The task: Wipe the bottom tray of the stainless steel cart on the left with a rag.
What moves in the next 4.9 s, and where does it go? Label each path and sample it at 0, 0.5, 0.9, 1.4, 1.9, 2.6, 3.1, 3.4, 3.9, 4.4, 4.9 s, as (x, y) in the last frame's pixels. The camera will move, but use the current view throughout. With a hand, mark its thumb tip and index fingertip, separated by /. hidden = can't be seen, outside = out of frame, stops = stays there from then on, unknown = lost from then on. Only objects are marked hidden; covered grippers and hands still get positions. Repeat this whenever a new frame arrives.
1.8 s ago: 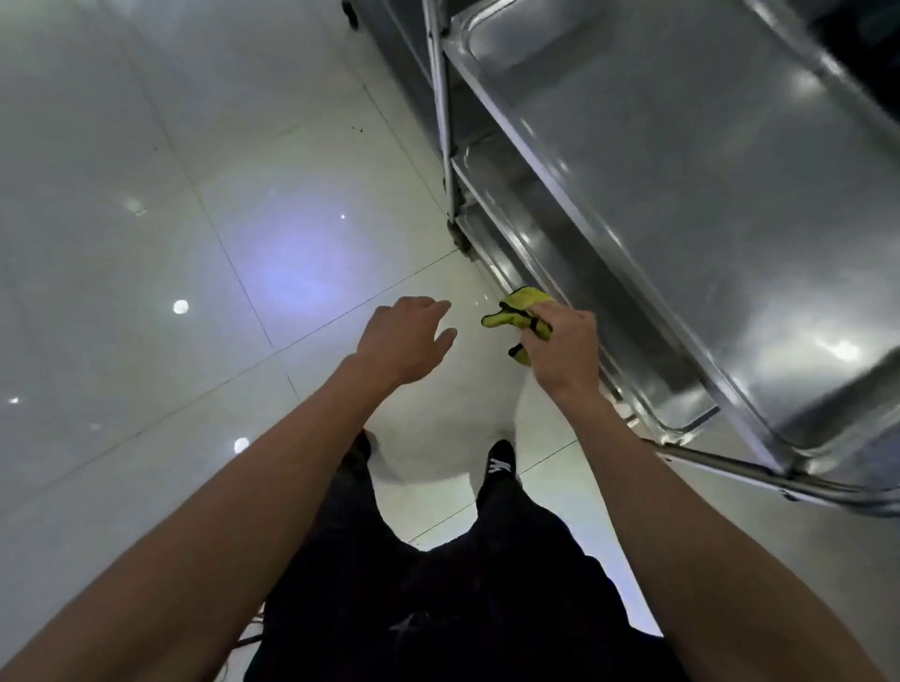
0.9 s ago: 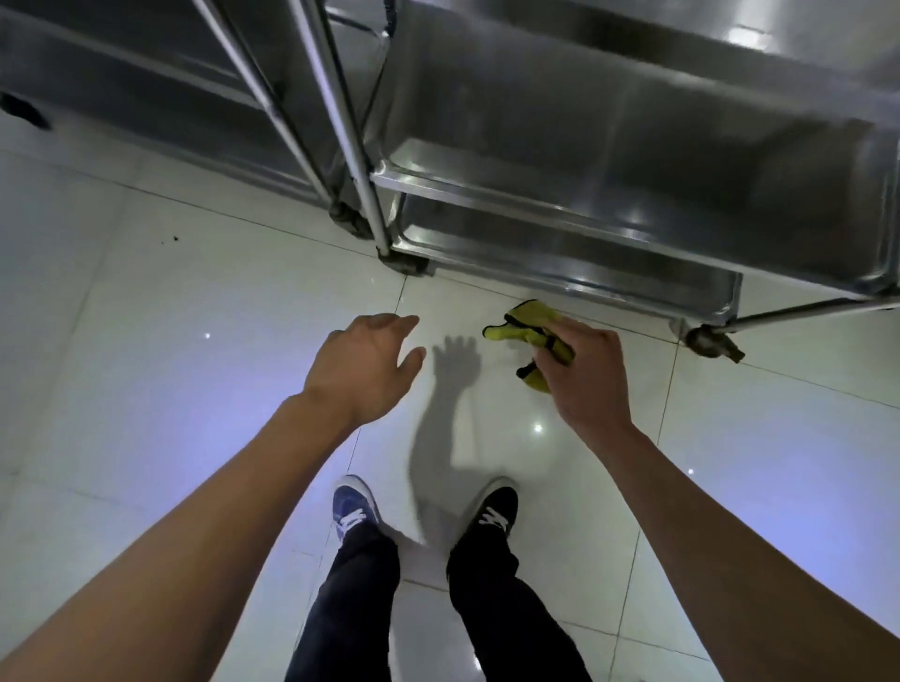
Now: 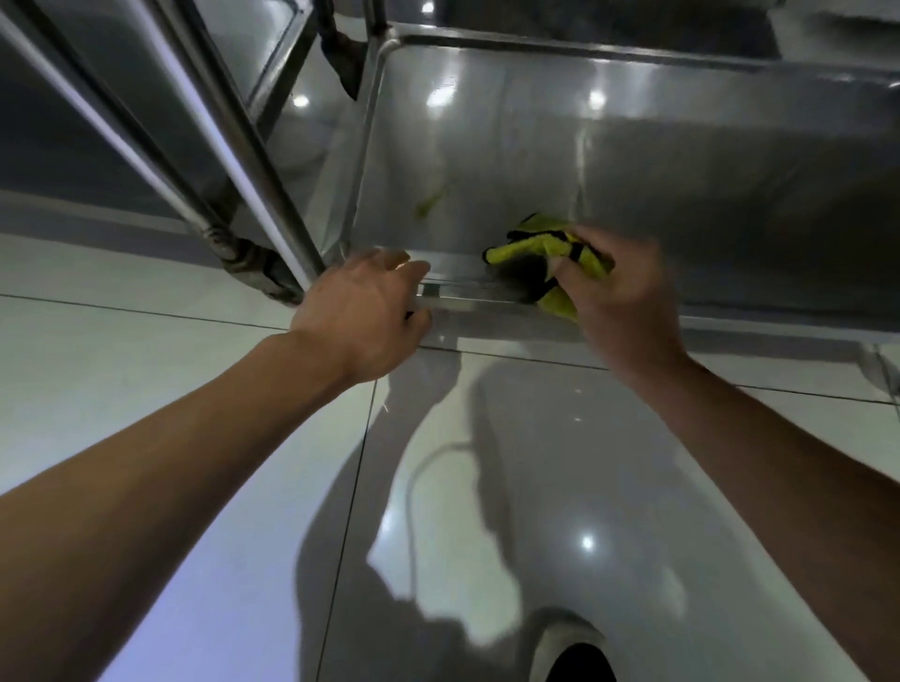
yellow rag with black trim: (548, 262) (567, 233) (511, 214) (397, 189) (444, 180) (668, 199) (438, 154) (397, 146) (466, 134) (680, 153) (499, 174)
left hand: (423, 306)/(418, 273) (427, 292)/(416, 280) (416, 309)/(411, 266) (385, 312)/(380, 299) (403, 295)/(389, 290) (477, 268)/(468, 250) (468, 270)/(467, 250) (472, 262)/(473, 239) (471, 271)/(463, 237) (475, 265)/(466, 233) (448, 279)/(433, 274)
right hand: (559, 259)/(549, 233) (557, 263)/(580, 228) (502, 234)/(513, 199) (386, 204)/(382, 177) (442, 195)/(435, 176) (672, 225)/(675, 205) (431, 174)/(425, 149) (387, 158)/(379, 144) (454, 151)/(452, 135) (664, 164)/(667, 149) (484, 189)/(476, 169)

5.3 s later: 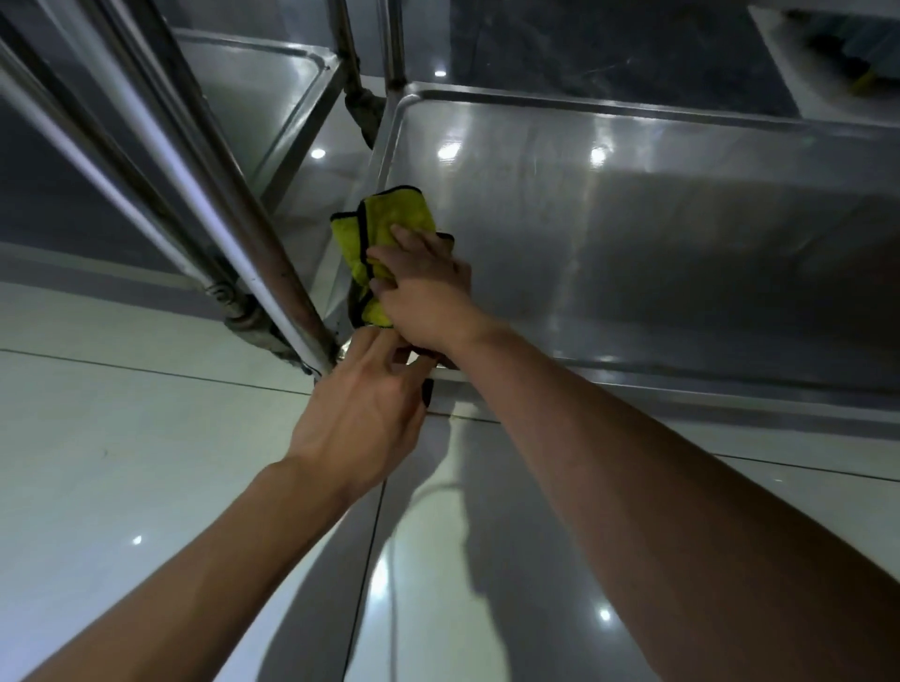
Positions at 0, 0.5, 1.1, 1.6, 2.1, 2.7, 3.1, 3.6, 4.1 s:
yellow rag with black trim: (387, 250) (603, 269) (686, 302) (398, 281) (507, 293) (661, 323) (719, 323) outside outside
left hand: (408, 397)/(423, 363) (417, 404)/(426, 348) (400, 411)/(410, 362) (377, 406)/(403, 373) (383, 407)/(391, 373) (422, 389)/(406, 366) (699, 423)/(682, 386) (771, 404)/(738, 389) (814, 418)/(807, 399)
right hand: (373, 280)/(364, 249) (597, 294)/(591, 269) (677, 335)/(674, 304) (399, 315)/(383, 281) (522, 324)/(512, 294) (670, 361)/(661, 328) (726, 357)/(708, 342) outside outside

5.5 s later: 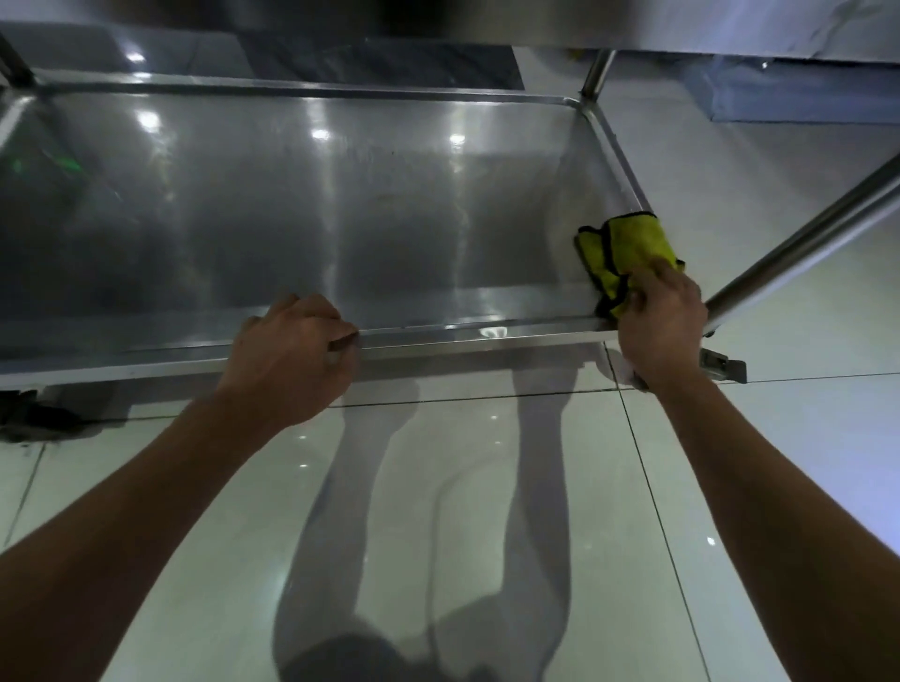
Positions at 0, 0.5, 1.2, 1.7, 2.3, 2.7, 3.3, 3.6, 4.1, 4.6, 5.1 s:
yellow rag with black trim: (627, 262) (443, 221) (357, 201) (597, 190) (412, 165) (299, 171) (599, 178) (588, 215) (386, 260) (474, 264) (594, 280)
left hand: (350, 343)/(352, 343) (319, 313)/(315, 317) (318, 316)/(317, 314) (360, 288)/(347, 280) (353, 279)/(346, 268) (345, 286)/(347, 250) (347, 286)/(347, 259) (346, 290)/(345, 261) (308, 338)/(315, 336) (313, 344)/(311, 334) (316, 353)/(309, 341)
right hand: (646, 299)/(632, 274) (434, 245)/(429, 228) (360, 227)/(351, 214) (599, 216)/(600, 200) (409, 193)/(402, 175) (315, 195)/(300, 180) (603, 204)/(597, 191) (587, 240)/(581, 224) (389, 297)/(379, 273) (486, 308)/(473, 282) (592, 311)/(585, 293)

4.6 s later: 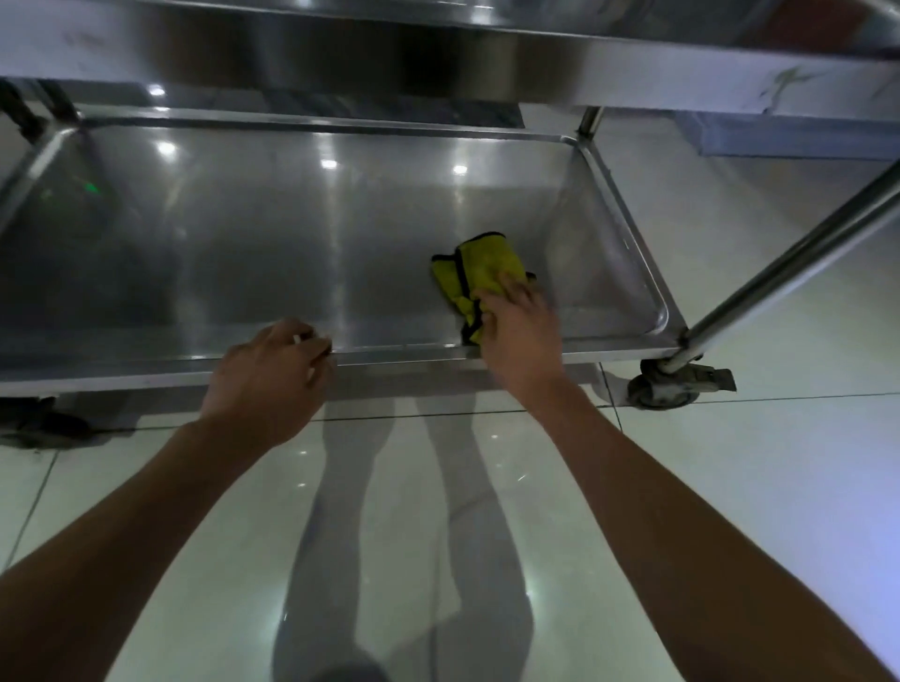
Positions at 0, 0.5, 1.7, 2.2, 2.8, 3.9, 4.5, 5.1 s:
yellow rag with black trim: (481, 284) (594, 301) (628, 278) (596, 203) (582, 215) (586, 194) (508, 245) (305, 321)
left hand: (329, 355)/(327, 347) (331, 363)/(325, 353) (400, 325)/(392, 321) (409, 330)/(398, 304) (452, 308)/(448, 291) (517, 312)/(505, 293) (397, 332)/(392, 313) (232, 360)/(238, 344)
right hand: (491, 325)/(480, 301) (592, 330)/(585, 313) (630, 309)/(624, 287) (592, 222)/(593, 216) (579, 237)/(574, 223) (588, 214)/(579, 209) (508, 270)/(500, 253) (309, 357)/(297, 342)

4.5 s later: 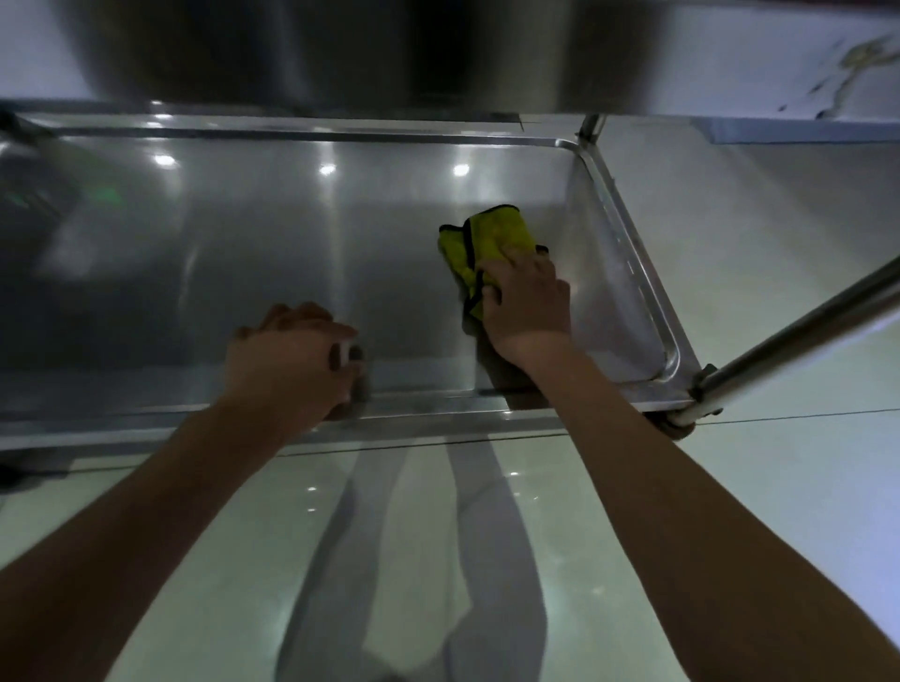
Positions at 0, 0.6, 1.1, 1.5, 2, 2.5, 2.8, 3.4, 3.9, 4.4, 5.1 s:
yellow rag with black trim: (489, 255) (248, 357) outside hidden hidden hidden hidden hidden hidden hidden hidden
left hand: (360, 362)/(356, 339) (152, 412)/(166, 389) outside unknown
right hand: (490, 283)/(482, 264) (253, 400)/(241, 381) outside unknown

